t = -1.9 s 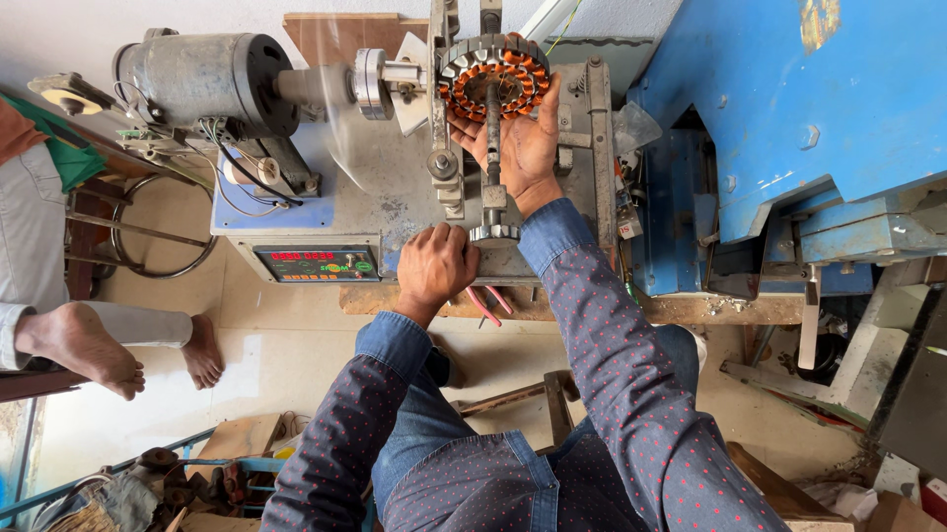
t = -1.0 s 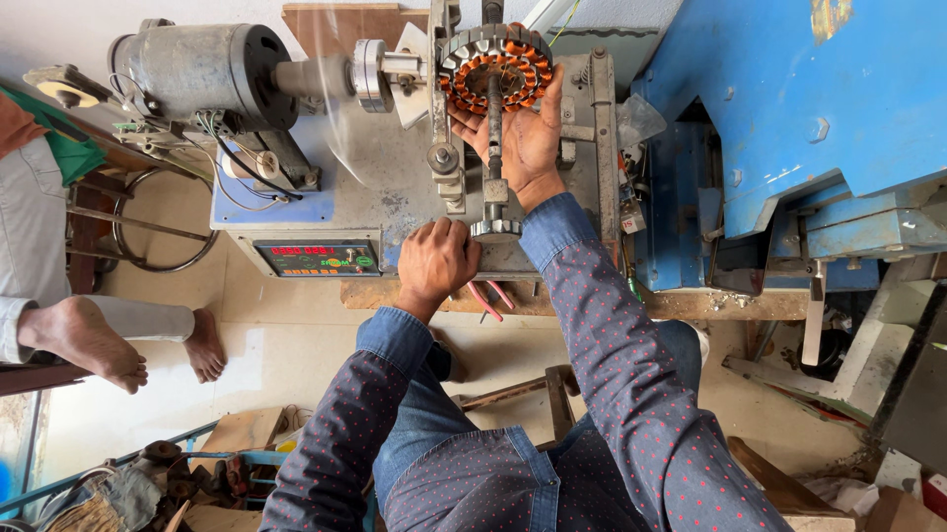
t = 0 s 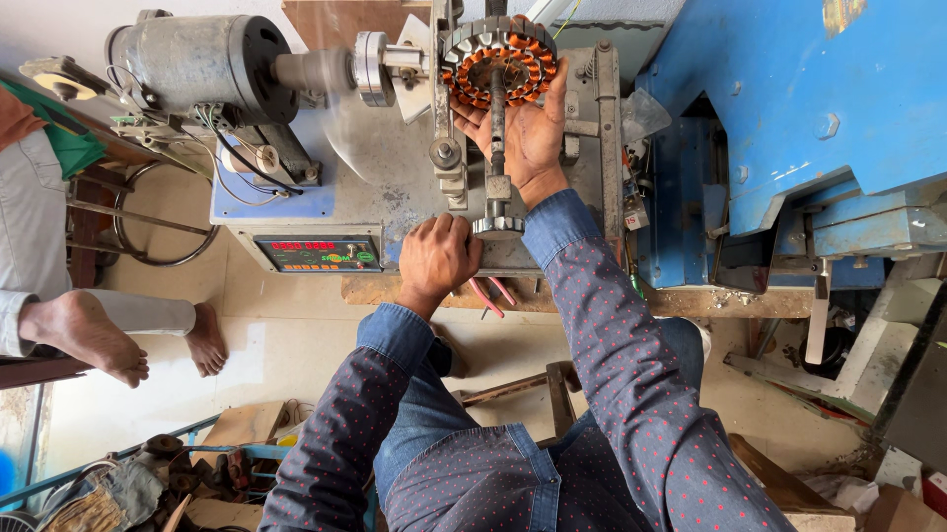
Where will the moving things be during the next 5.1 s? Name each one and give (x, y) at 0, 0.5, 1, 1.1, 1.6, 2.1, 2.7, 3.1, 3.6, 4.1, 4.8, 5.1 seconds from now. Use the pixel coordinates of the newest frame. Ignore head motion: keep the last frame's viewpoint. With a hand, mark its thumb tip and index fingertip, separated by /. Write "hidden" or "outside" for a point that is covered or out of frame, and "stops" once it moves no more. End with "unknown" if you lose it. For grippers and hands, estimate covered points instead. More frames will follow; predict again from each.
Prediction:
left hand: (473, 233)/(461, 236) (473, 234)/(461, 236) (473, 234)/(461, 237) (473, 235)/(461, 237) (471, 233)/(460, 236) (472, 233)/(461, 236) (472, 230)/(461, 233) (472, 233)/(461, 237) (471, 232)/(461, 237) (470, 231)/(459, 235) (470, 230)/(460, 238) (451, 224)/(438, 206)
right hand: (571, 71)/(477, 55) (569, 75)/(481, 54) (569, 76)/(480, 54) (568, 77)/(481, 54) (566, 75)/(480, 54) (567, 74)/(482, 52) (570, 73)/(479, 51) (569, 76)/(482, 51) (564, 71)/(503, 35) (567, 77)/(503, 43) (566, 71)/(489, 46) (566, 71)/(477, 50)

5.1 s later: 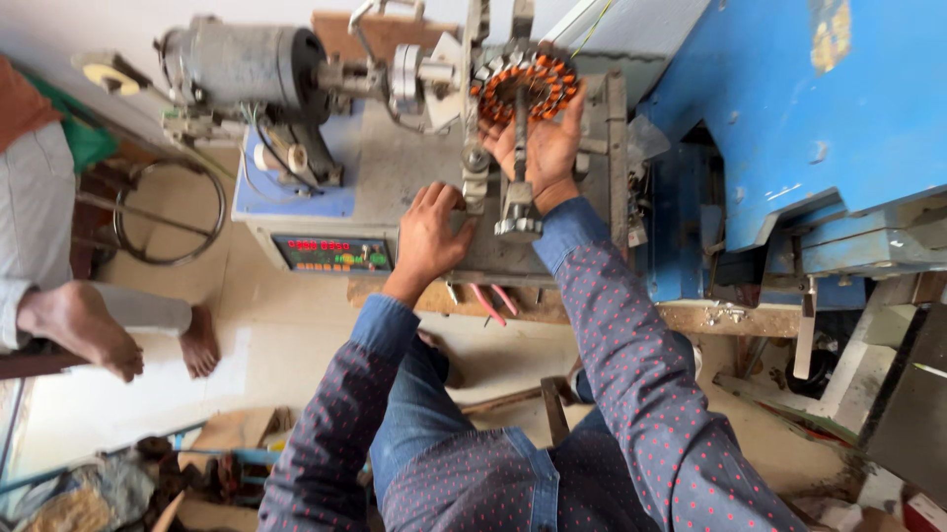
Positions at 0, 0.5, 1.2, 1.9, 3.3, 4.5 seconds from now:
round stator with copper windings: (525, 83) (522, 81) (522, 81) (522, 80) (496, 99) (531, 78)
left hand: (470, 227)/(459, 209) (438, 173)/(440, 118) (449, 171)/(444, 167) (449, 182)/(455, 169) (411, 192)/(431, 154) (481, 108)/(479, 6)
right hand: (588, 90)/(505, 67) (586, 85)/(501, 65) (591, 81)/(502, 58) (605, 92)/(544, 107) (491, 130)/(507, 121) (492, 123)/(501, 120)

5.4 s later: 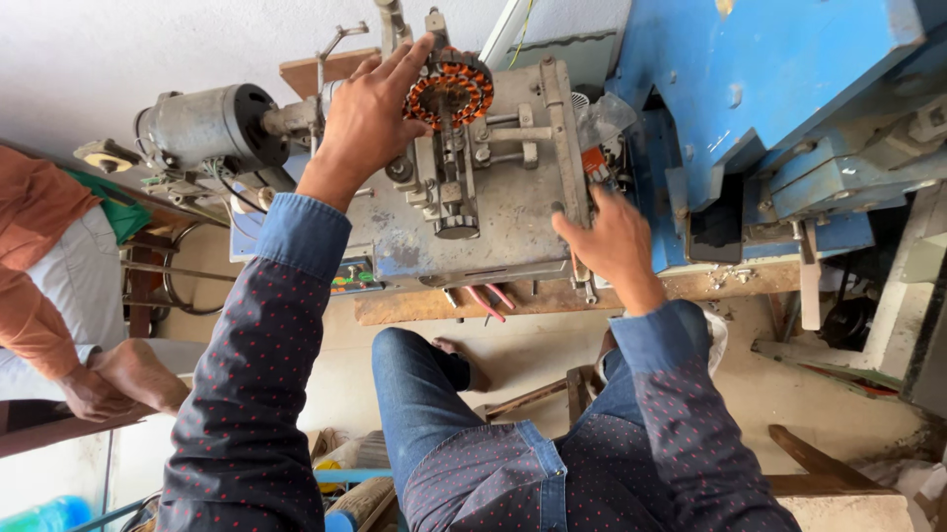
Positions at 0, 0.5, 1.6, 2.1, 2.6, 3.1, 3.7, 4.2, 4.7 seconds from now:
long flat metal lever: (567, 163) (572, 164) (589, 161) (591, 159) (590, 157) (585, 157) (577, 158) (569, 160) (546, 137)
left hand: (426, 134)/(424, 34) (432, 135)/(428, 31) (436, 138)/(439, 32) (436, 134)/(429, 39) (434, 137)/(424, 46) (432, 134)/(418, 46) (429, 133)/(413, 51) (427, 131)/(410, 54) (425, 133)/(405, 52)
right hand: (556, 220)/(597, 185) (578, 250)/(584, 243) (606, 245)/(595, 227) (607, 243)/(595, 223) (607, 243)/(597, 229) (600, 243)/(593, 228) (590, 247)/(588, 237) (573, 251)/(588, 222) (514, 72)/(482, 95)

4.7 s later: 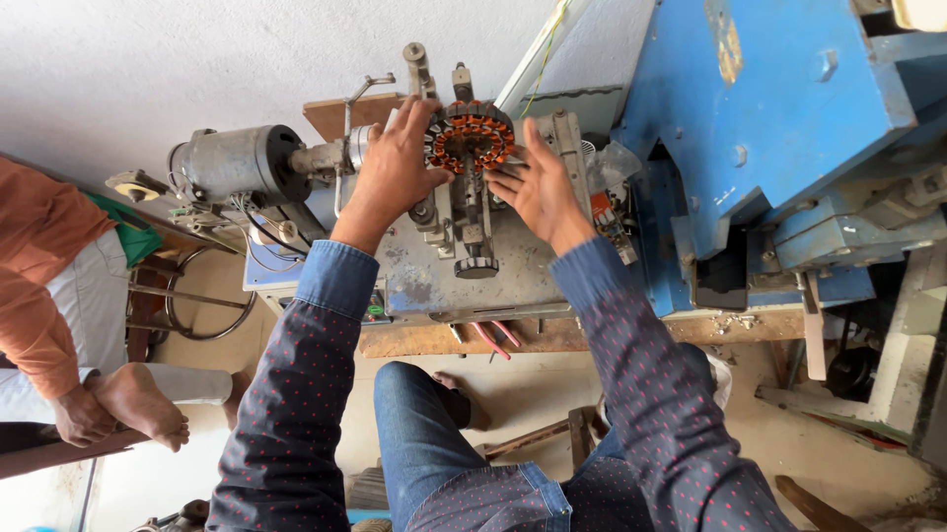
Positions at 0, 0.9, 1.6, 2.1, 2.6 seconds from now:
left hand: (448, 180)/(434, 106) (453, 180)/(433, 109) (450, 179)/(424, 81) (452, 183)/(425, 83) (449, 191)/(416, 88)
right hand: (536, 128)/(501, 144) (499, 116)/(472, 128) (535, 138)/(452, 136) (527, 137)/(457, 132) (526, 136)/(456, 130)

